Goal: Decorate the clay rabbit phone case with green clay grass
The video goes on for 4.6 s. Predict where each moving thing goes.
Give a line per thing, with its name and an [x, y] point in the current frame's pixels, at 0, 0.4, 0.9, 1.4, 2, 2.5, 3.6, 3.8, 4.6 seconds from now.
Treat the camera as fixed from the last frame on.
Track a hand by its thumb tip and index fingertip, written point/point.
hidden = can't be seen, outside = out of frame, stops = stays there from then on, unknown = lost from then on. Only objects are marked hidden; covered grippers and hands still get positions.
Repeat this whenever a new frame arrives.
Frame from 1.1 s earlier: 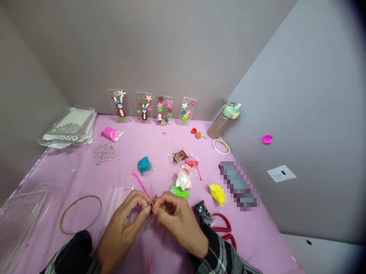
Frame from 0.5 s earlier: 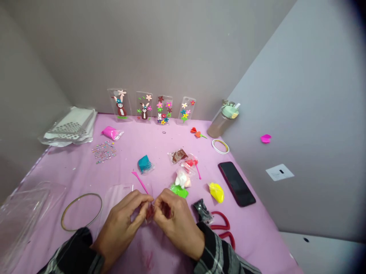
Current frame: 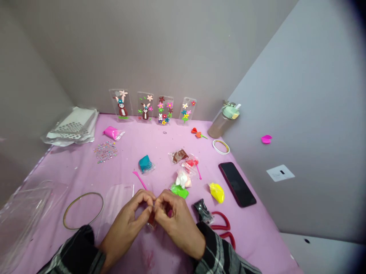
left hand: [153, 204]/[152, 211] [155, 204]/[153, 214] [155, 205]/[154, 212] [153, 203]/[156, 206] [152, 202]/[149, 212] [151, 199]/[150, 210] [153, 201]/[147, 204] [154, 202]/[146, 206] [152, 197]/[149, 204]
right hand: [154, 208]/[156, 215] [155, 207]/[158, 213] [155, 206]/[158, 211] [163, 199]/[165, 204] [156, 202]/[159, 206] [155, 201]/[151, 196] [153, 204]/[150, 199] [153, 203]/[150, 200] [156, 198]/[156, 204]

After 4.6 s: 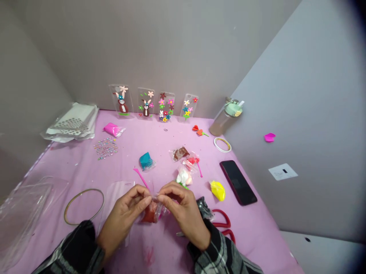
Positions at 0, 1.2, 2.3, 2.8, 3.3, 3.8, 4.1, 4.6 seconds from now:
left hand: [152, 195]/[150, 201] [149, 197]/[147, 204] [149, 200]/[148, 209] [149, 198]/[147, 205] [145, 194]/[143, 202] [147, 196]/[145, 206] [151, 201]/[150, 210] [152, 199]/[150, 204]
right hand: [157, 195]/[157, 201] [162, 199]/[158, 187] [159, 201]/[158, 190] [160, 201]/[157, 192] [218, 170]/[213, 160] [233, 172]/[230, 161] [166, 197]/[163, 188] [158, 202]/[153, 193]

